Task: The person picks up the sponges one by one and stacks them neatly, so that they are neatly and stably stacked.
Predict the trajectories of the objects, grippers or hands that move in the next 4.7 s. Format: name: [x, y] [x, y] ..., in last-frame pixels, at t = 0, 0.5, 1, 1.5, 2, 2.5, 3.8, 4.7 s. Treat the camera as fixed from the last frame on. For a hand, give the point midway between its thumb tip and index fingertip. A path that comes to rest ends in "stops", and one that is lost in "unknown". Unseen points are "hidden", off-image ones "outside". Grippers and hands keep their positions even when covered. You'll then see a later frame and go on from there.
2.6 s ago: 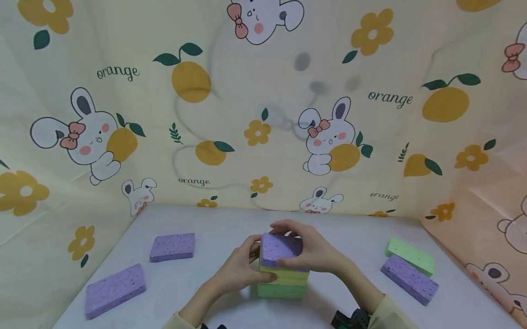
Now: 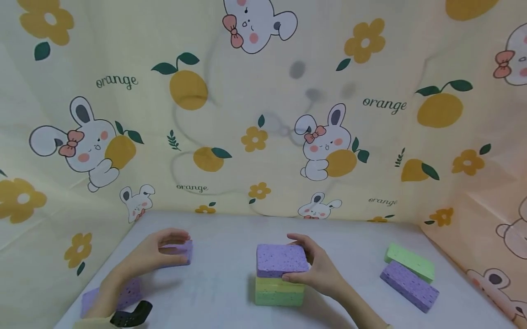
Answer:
purple sponge: [176, 252] [176, 252] [171, 253] [171, 253] [171, 253] [172, 253] [179, 246] [190, 230]
left hand: [194, 245] [176, 243] [169, 248] [167, 252] [166, 253] [167, 251] [173, 242] [181, 227]

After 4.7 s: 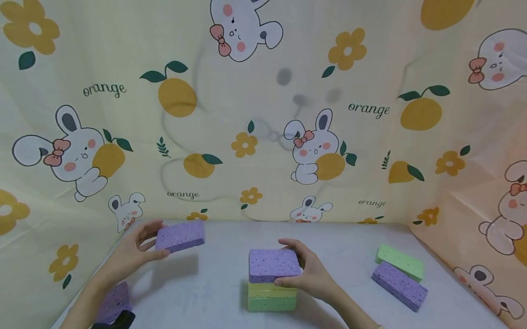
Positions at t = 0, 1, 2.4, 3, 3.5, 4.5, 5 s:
purple sponge: hidden [274, 264] [274, 277] stops
purple sponge: [180, 236] [206, 229] [275, 256] stops
left hand: [172, 234] [195, 230] [265, 252] stops

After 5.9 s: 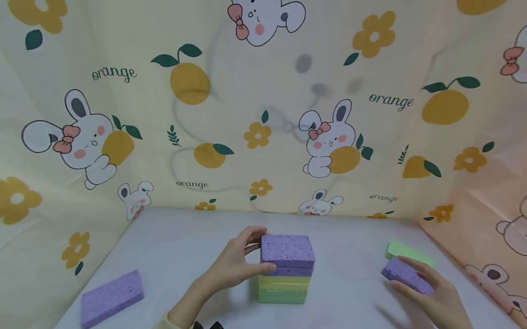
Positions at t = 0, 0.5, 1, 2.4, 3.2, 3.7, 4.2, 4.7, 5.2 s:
purple sponge: [408, 277] [410, 279] [410, 280] [411, 281] [404, 280] [390, 276] [375, 273] [368, 273] [363, 267]
right hand: [401, 267] [424, 276] [427, 280] [424, 287] [419, 282] [405, 280] [390, 277] [383, 277] [381, 273]

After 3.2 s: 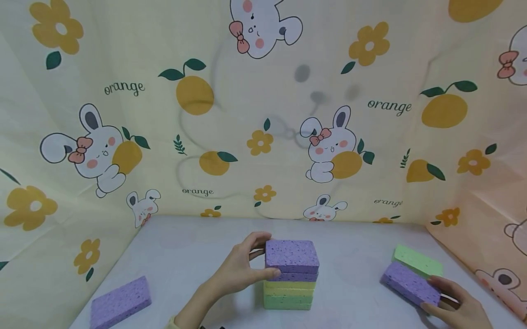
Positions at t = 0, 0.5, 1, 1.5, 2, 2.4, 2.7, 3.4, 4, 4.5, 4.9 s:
purple sponge: [292, 255] [292, 256] [292, 255] [292, 255] [292, 255] [292, 254] [291, 256] [289, 260] [291, 267] stops
purple sponge: [410, 285] [396, 281] [380, 277] [372, 278] [367, 271] [362, 258] [350, 247] [308, 239] [292, 244] stops
right hand: [427, 287] [411, 285] [396, 282] [388, 282] [385, 278] [382, 265] [369, 252] [328, 242] [312, 239] stops

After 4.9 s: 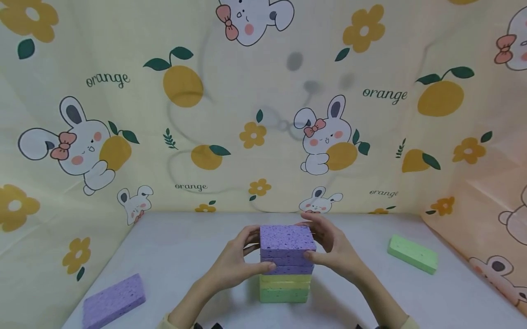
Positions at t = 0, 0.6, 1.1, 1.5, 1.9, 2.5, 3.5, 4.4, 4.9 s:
purple sponge: [114, 301] [114, 301] [114, 301] [114, 301] [114, 301] [116, 296] [116, 296] [117, 291] [118, 289]
left hand: [276, 245] [276, 246] [274, 247] [216, 265] [145, 275] [129, 288] [127, 292] [128, 285] [129, 281]

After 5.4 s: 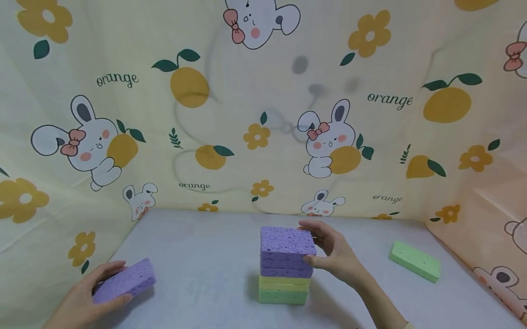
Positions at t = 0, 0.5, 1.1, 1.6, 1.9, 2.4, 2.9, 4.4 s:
purple sponge: [288, 243] [287, 243] [288, 243] [287, 243] [287, 243] [292, 249] [288, 257] [293, 258]
purple sponge: [125, 282] [128, 279] [142, 275] [185, 260] [220, 246] [269, 228] [289, 229] [291, 236]
left hand: [136, 277] [138, 273] [153, 267] [194, 254] [228, 244] [275, 227] [293, 227] [283, 227]

